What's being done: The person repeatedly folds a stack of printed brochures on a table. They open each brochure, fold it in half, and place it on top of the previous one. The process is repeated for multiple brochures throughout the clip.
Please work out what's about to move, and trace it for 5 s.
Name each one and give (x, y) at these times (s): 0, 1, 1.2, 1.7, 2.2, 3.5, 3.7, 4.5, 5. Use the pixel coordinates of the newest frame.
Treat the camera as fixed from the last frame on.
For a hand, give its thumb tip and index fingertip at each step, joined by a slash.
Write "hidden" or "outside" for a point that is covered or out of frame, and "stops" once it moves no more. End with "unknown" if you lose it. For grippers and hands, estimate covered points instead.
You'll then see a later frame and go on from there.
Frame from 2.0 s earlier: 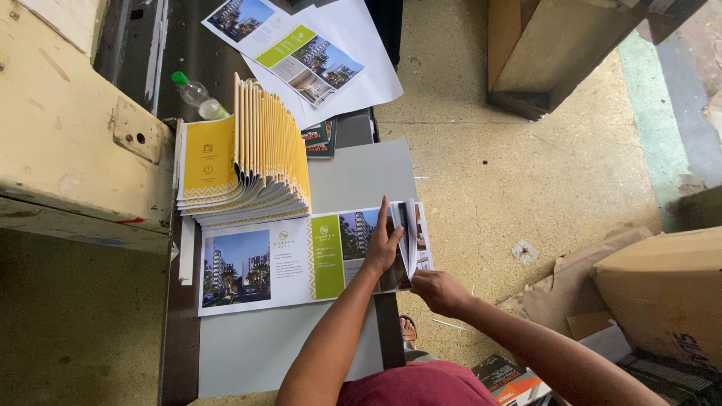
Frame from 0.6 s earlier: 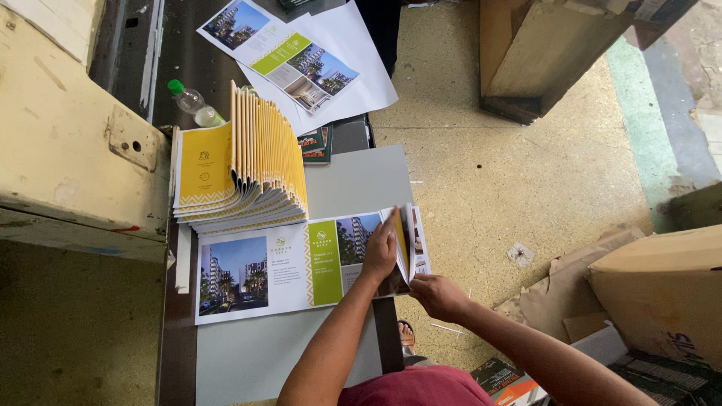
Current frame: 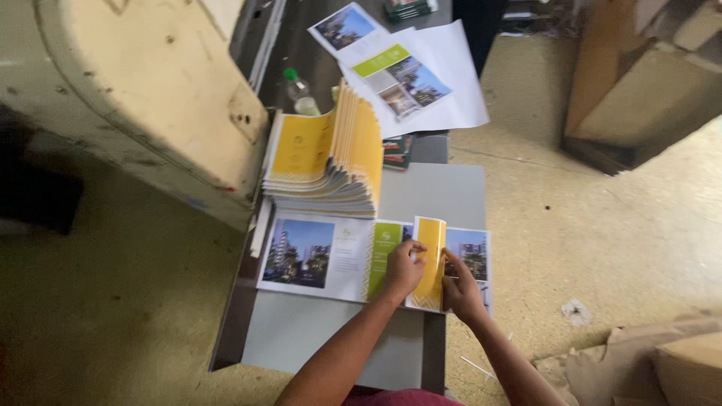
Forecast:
yellow-covered printed brochure: (359, 262) (327, 257) (327, 255) (327, 258) (329, 257) (310, 140) stops
yellow-covered printed brochure: hidden (410, 258) (410, 258) (410, 258) (410, 258) (410, 258) (410, 258) (379, 260) (385, 260)
left hand: (424, 258)/(425, 250) (314, 255)/(293, 231) (314, 254)/(293, 229) (311, 253)/(289, 228) (312, 252)/(291, 228) (316, 273)/(290, 246) (317, 277)/(293, 251) (491, 264)/(497, 264) (491, 255)/(470, 234)
right hand: (445, 280)/(444, 250) (346, 270)/(349, 243) (351, 294)/(358, 251) (373, 217)/(403, 200) (365, 305)/(395, 255) (326, 140)/(343, 121) (421, 195)/(429, 187) (491, 310)/(493, 318) (464, 314)/(465, 318)

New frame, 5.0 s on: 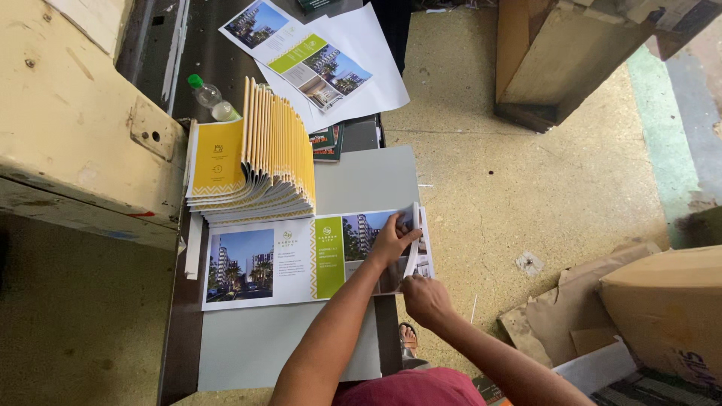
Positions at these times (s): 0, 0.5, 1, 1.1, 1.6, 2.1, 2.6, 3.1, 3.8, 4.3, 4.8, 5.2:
yellow-covered printed brochure: (314, 257) (315, 253) (314, 254) (314, 254) (313, 255) (314, 256) (311, 256) (293, 260) (254, 261) (264, 262) stops
left hand: (422, 231)/(403, 214) (409, 227)/(400, 211) (400, 223)/(391, 195) (396, 228)/(405, 208) (409, 228)/(403, 208) (404, 227)/(399, 213) (414, 248)/(408, 230) (274, 264)/(277, 258) (246, 266)/(224, 247) (257, 266)/(229, 244) stops
right hand: (406, 292)/(409, 296) (413, 289)/(418, 292) (413, 290)/(418, 294) (413, 291)/(418, 295) (412, 291)/(418, 294) (413, 291)/(419, 295) (425, 260)/(431, 265) (338, 270)/(330, 247) (290, 273)/(284, 255) (312, 253)/(327, 220) (307, 263)/(335, 217) (293, 298)/(319, 255)

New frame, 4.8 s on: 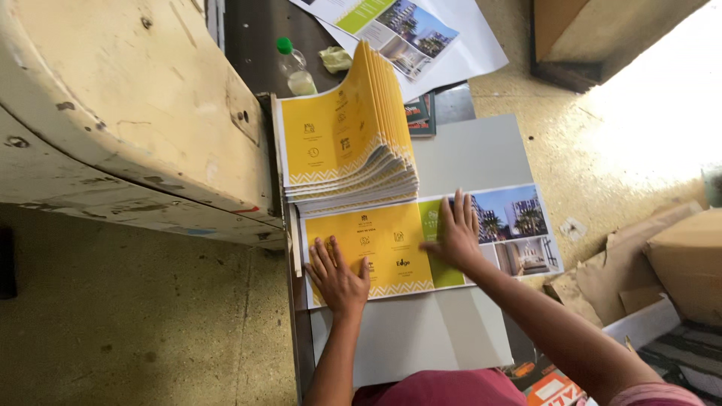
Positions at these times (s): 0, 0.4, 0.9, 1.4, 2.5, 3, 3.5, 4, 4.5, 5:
yellow-covered printed brochure: (369, 253) (367, 250) (392, 131) (332, 132) stops
yellow-covered printed brochure: (502, 233) (502, 233) (502, 233) (502, 233) (421, 247) (433, 245) stops
left hand: (366, 258)/(332, 237) (367, 258)/(332, 237) (351, 269)/(325, 253) (359, 270)/(331, 251) (544, 226)/(547, 221) (542, 213)/(518, 196) (542, 214)/(522, 196) (530, 215)/(528, 182) (547, 212)/(528, 188) (535, 210)/(516, 193)
right hand: (416, 250)/(442, 199) (408, 289)/(430, 241) (466, 184)/(477, 148) (360, 125)/(375, 95) (548, 271)/(551, 280) (538, 273)/(533, 278) (542, 274)/(546, 278) stops

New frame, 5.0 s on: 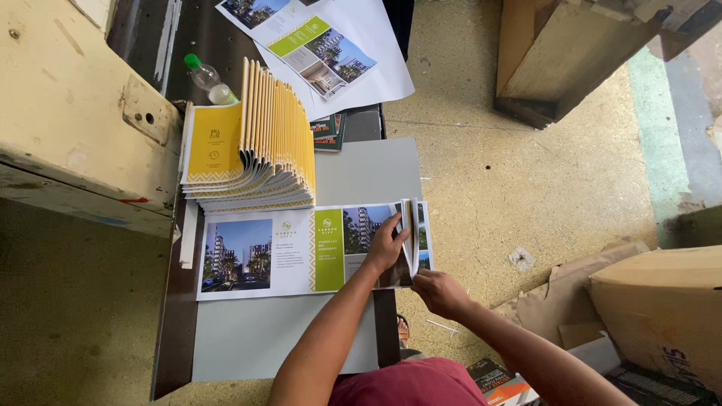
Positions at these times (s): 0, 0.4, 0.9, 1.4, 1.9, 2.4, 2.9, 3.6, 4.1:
yellow-covered printed brochure: (314, 250) (312, 251) (303, 248) (264, 253) (265, 255) (267, 254) (269, 257) (269, 254) (264, 194)
left hand: (407, 225)/(400, 209) (418, 239)/(419, 230) (289, 249)/(296, 230) (232, 259)/(220, 239) (248, 259)/(227, 239) (256, 262)/(224, 234) (256, 261)/(223, 235) (259, 261)/(226, 235) (212, 263)/(185, 243)
right hand: (413, 287)/(418, 292) (424, 261)/(430, 266) (346, 254)/(343, 231) (287, 254)/(282, 238) (287, 255)/(281, 240) (294, 290)/(306, 246) (305, 211)/(335, 182) (304, 312)/(322, 250) (311, 242)/(312, 222)

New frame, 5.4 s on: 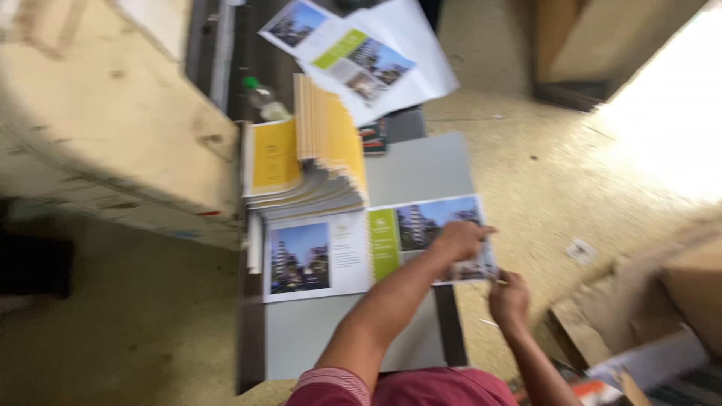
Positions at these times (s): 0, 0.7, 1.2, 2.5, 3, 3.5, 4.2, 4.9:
yellow-covered printed brochure: (370, 248) (368, 248) (369, 245) (368, 247) (367, 248) (368, 248) (325, 253) (326, 256)
left hand: (475, 244)/(493, 232) (471, 220)/(456, 204) (467, 215)/(455, 205) (466, 215)/(453, 201) (463, 217)/(450, 205) (456, 236)/(459, 218) (299, 268)/(285, 247) (309, 256)/(280, 236)
right hand: (494, 278)/(497, 273) (466, 276)/(474, 282) (475, 276)/(477, 280) (474, 279)/(475, 283) (475, 277)/(476, 282) (464, 246)/(457, 230) (353, 256)/(344, 237) (368, 285)/(373, 240)

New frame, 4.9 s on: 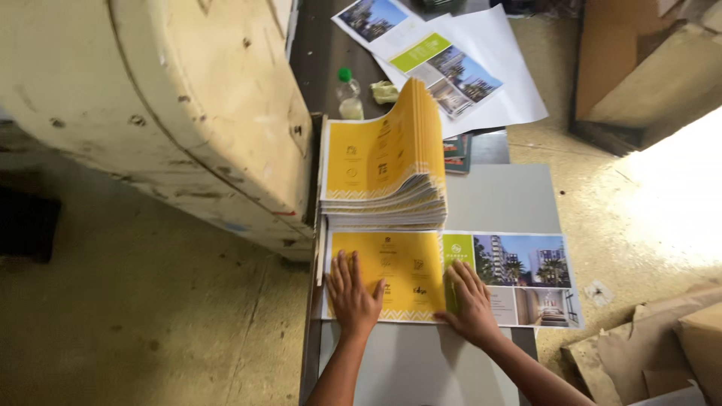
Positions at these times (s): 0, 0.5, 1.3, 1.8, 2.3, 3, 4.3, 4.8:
yellow-covered printed brochure: (387, 275) (387, 275) (385, 277) (416, 128) (375, 158) (396, 157) stops
yellow-covered printed brochure: (517, 279) (517, 279) (517, 279) (517, 279) (517, 279) (455, 279) (485, 279) (489, 279)
left hand: (384, 278)/(353, 251) (385, 279)/(354, 251) (377, 278)/(352, 256) (381, 294)/(351, 269) (380, 294)/(351, 267) (564, 289)/(590, 275) (572, 262)/(547, 239) (570, 261)/(552, 229)
right hand: (436, 316)/(449, 268) (437, 231)/(476, 204) (433, 304)/(438, 309) (469, 177)/(485, 119) (427, 164)/(442, 142) (576, 323)/(578, 317) (572, 324)/(575, 330) (570, 325)/(574, 331)

